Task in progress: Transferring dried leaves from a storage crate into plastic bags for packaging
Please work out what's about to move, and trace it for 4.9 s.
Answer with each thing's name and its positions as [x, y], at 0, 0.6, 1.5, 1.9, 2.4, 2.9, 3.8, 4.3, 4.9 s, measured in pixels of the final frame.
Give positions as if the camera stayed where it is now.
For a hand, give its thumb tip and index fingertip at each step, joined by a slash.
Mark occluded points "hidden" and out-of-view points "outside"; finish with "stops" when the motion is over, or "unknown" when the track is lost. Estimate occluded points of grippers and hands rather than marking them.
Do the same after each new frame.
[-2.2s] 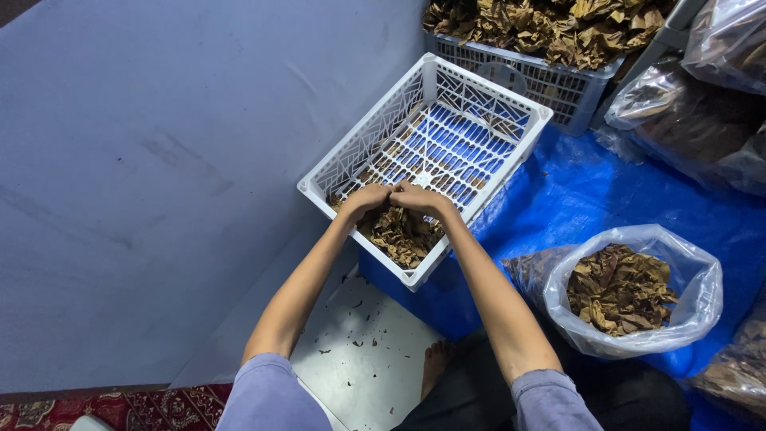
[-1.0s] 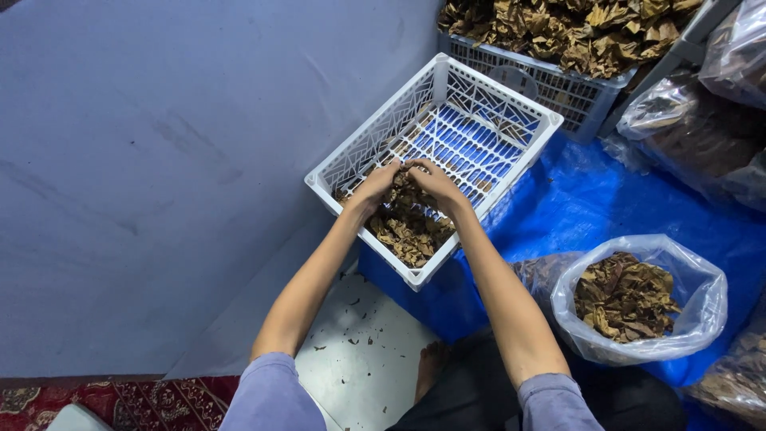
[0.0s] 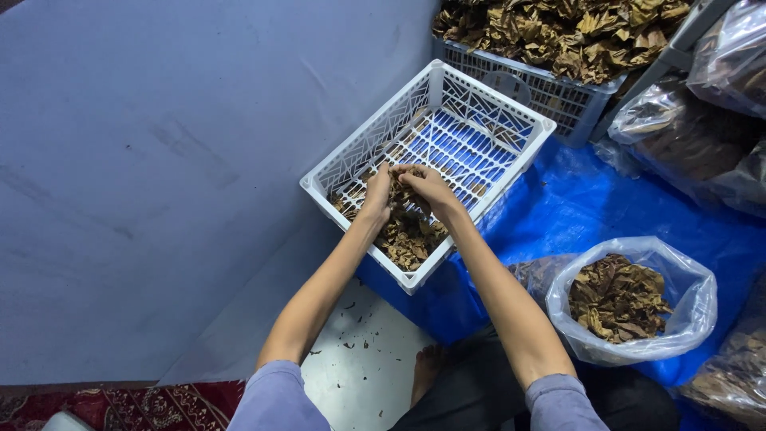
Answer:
handful of dried brown leaves: [401, 188] [408, 164] [422, 170] [553, 203] [654, 269] [647, 283] hidden hidden hidden
open clear plastic bag of leaves: [630, 300] [630, 300] [630, 300] [630, 300] [630, 300] [630, 300] [630, 300] [630, 292] [616, 289]
left hand: [388, 163]/[397, 171] [383, 160]/[395, 165] [418, 157]/[446, 162] [513, 179]/[550, 189] [662, 238]/[645, 236] [670, 279]/[652, 262] [590, 263]/[575, 231] [583, 257]/[569, 259] [576, 266]/[574, 265]
right hand: [398, 177]/[399, 169] [399, 157]/[416, 132] [412, 170]/[420, 153] [557, 195]/[574, 179] [646, 264]/[666, 252] [649, 308]/[661, 275] [605, 306]/[610, 268] [567, 288]/[575, 265] [578, 305]/[569, 279]

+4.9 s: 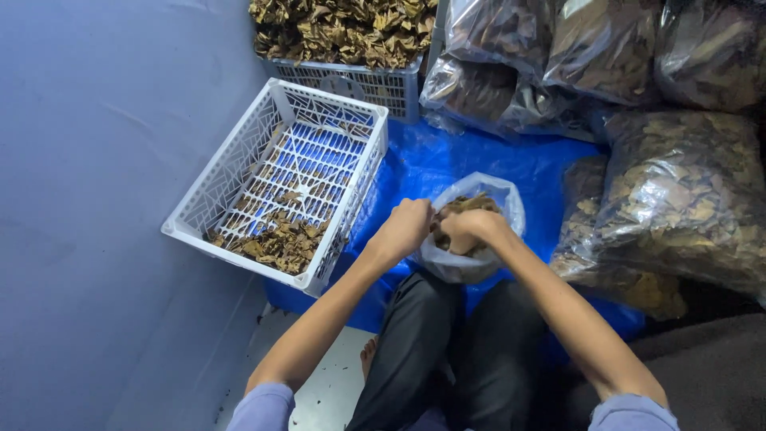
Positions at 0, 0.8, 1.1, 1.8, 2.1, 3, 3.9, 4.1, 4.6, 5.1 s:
left hand: [426, 219]/[427, 219] [469, 245]/[477, 221] [479, 241]/[492, 223] [292, 205]/[303, 183] [264, 231]/[267, 218] [247, 230]/[245, 232] [245, 215]/[255, 215] [245, 207]/[244, 206] [243, 212]/[240, 210] [239, 208]/[237, 209]
right hand: [452, 252]/[444, 234] [506, 212]/[510, 200] [511, 209]/[502, 199] [369, 209]/[370, 178] [287, 205]/[276, 196] [287, 225]/[264, 217] [298, 222]/[306, 222] [276, 223]/[279, 211] [276, 218]/[278, 213] [287, 226]/[284, 226]

